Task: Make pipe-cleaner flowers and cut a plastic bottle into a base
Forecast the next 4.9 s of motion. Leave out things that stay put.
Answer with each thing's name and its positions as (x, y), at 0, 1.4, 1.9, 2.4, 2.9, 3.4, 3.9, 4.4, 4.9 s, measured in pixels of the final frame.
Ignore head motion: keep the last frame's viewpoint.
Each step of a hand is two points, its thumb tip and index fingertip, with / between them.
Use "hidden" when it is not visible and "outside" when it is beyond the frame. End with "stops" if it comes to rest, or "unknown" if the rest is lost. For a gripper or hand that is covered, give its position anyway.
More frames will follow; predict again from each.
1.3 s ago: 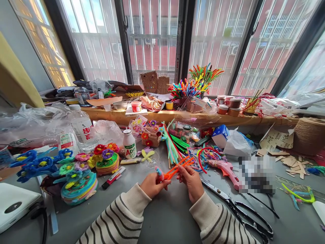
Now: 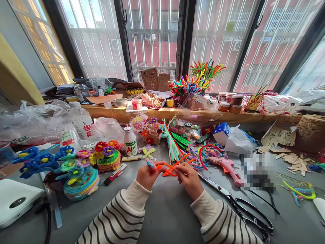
folded orange pipe-cleaner bunch: (162, 167) (158, 166) (159, 163) (163, 175) (167, 174) (168, 175) (170, 178) (160, 167) (154, 163)
left hand: (164, 169)/(163, 172) (166, 167)/(164, 172) (161, 163)/(161, 166) (169, 174)/(170, 173) (170, 177)/(168, 176) (173, 178)/(172, 179) (174, 176)/(174, 176) (164, 166)/(163, 164) (157, 158)/(156, 158)
right hand: (175, 170)/(171, 170) (174, 171)/(172, 173) (174, 174)/(167, 172) (172, 173)/(173, 173) (172, 175)/(172, 173) (174, 174)/(171, 172) (175, 171)/(172, 168) (184, 168)/(178, 166) (179, 168)/(176, 168)

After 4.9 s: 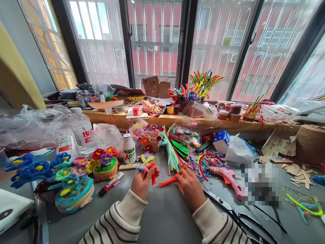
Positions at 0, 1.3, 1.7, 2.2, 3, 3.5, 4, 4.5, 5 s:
folded orange pipe-cleaner bunch: (153, 173) (162, 177) (160, 173) (159, 176) (158, 173) (155, 173) (155, 172) (156, 173) (166, 180)
long orange pipe cleaners: (174, 177) (185, 167) (182, 171) (179, 172) (174, 175) (172, 176) (172, 174) (173, 172) (176, 171)
left hand: (156, 168)/(155, 167) (167, 183)/(164, 176) (166, 180)/(161, 170) (165, 179)/(160, 174) (165, 179)/(159, 169) (163, 176)/(157, 170) stops
right hand: (179, 178)/(176, 178) (195, 166)/(195, 165) (186, 169)/(186, 169) (191, 167)/(186, 169) (175, 181)/(171, 183) (170, 190)/(170, 173) (174, 183)/(169, 183) (179, 175)/(177, 175) (174, 183)/(170, 182)

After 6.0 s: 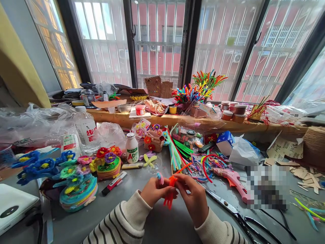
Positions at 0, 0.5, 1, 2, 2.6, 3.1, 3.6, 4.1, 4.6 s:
folded orange pipe-cleaner bunch: (170, 190) (162, 178) (159, 176) (167, 182) (169, 192) (170, 184) (169, 185) (171, 191) (172, 179)
long orange pipe cleaners: (182, 169) (176, 173) (179, 163) (180, 180) (173, 178) (171, 176) hidden hidden hidden
left hand: (175, 189)/(177, 188) (167, 176)/(166, 174) (161, 170)/(161, 170) (171, 180)/(172, 181) (176, 187)/(178, 192) (168, 177)/(166, 175) (171, 177)/(176, 179) (179, 182)/(179, 194) (175, 178)/(172, 188)
right hand: (178, 184)/(174, 178) (188, 172)/(182, 167) (193, 170)/(190, 170) (184, 184)/(181, 178) (179, 184)/(171, 175) (183, 182)/(176, 176) (180, 185)/(174, 177) (179, 184)/(172, 176) (180, 181)/(178, 183)

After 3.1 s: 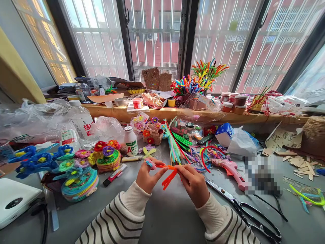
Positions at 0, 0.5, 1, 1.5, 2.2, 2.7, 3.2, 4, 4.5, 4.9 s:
folded orange pipe-cleaner bunch: (168, 174) (167, 176) (169, 180) (170, 169) (168, 176) (169, 177) (170, 182) (171, 176) stops
left hand: (166, 168)/(164, 166) (169, 168)/(174, 169) (177, 172)/(177, 183) (172, 169)/(170, 178) (171, 169)/(178, 176) (176, 174)/(177, 179) (174, 178)/(177, 179) (176, 183)/(176, 183) (173, 181)/(174, 181) (175, 175)/(179, 181)
right hand: (181, 173)/(174, 167) (178, 175)/(172, 168) (177, 174)/(170, 167) (178, 171)/(176, 174) (177, 175)/(173, 172) (178, 174)/(173, 172) (179, 175)/(174, 168) (178, 175)/(175, 174) stops

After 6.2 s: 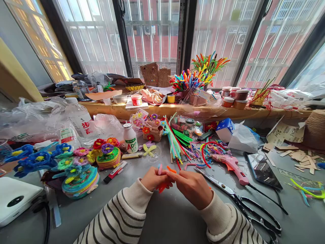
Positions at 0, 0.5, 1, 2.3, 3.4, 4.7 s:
folded orange pipe-cleaner bunch: (167, 177) (165, 177) (174, 177) (174, 178) (175, 175) (177, 187)
left hand: (175, 176)/(172, 182) (176, 178)/(173, 184) (179, 181)/(176, 185) (175, 180)/(175, 186) (172, 177)/(171, 182) (175, 184)/(173, 192)
right hand: (177, 178)/(165, 172) (178, 179)/(168, 171) (178, 181)/(173, 173) (179, 178)/(178, 177) (181, 174)/(178, 175) (178, 188)/(177, 195)

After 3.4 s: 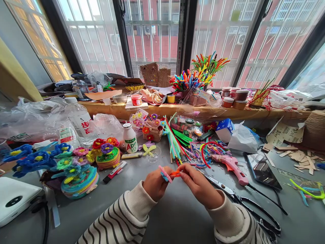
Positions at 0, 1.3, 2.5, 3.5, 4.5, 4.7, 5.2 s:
folded orange pipe-cleaner bunch: (175, 175) (177, 187) (172, 180) (173, 180) (175, 176) (179, 177) (175, 176)
left hand: (172, 177)/(171, 182) (175, 185)/(173, 192) (175, 172)/(171, 186) (176, 180)/(173, 184) (174, 175)/(176, 183) (176, 180)/(178, 177) (174, 179)/(176, 175)
right hand: (181, 174)/(178, 175) (177, 188)/(177, 195) (179, 178)/(178, 182) (179, 180)/(179, 184) (181, 176)/(176, 175) (179, 182)/(178, 176) (178, 176)/(177, 174)

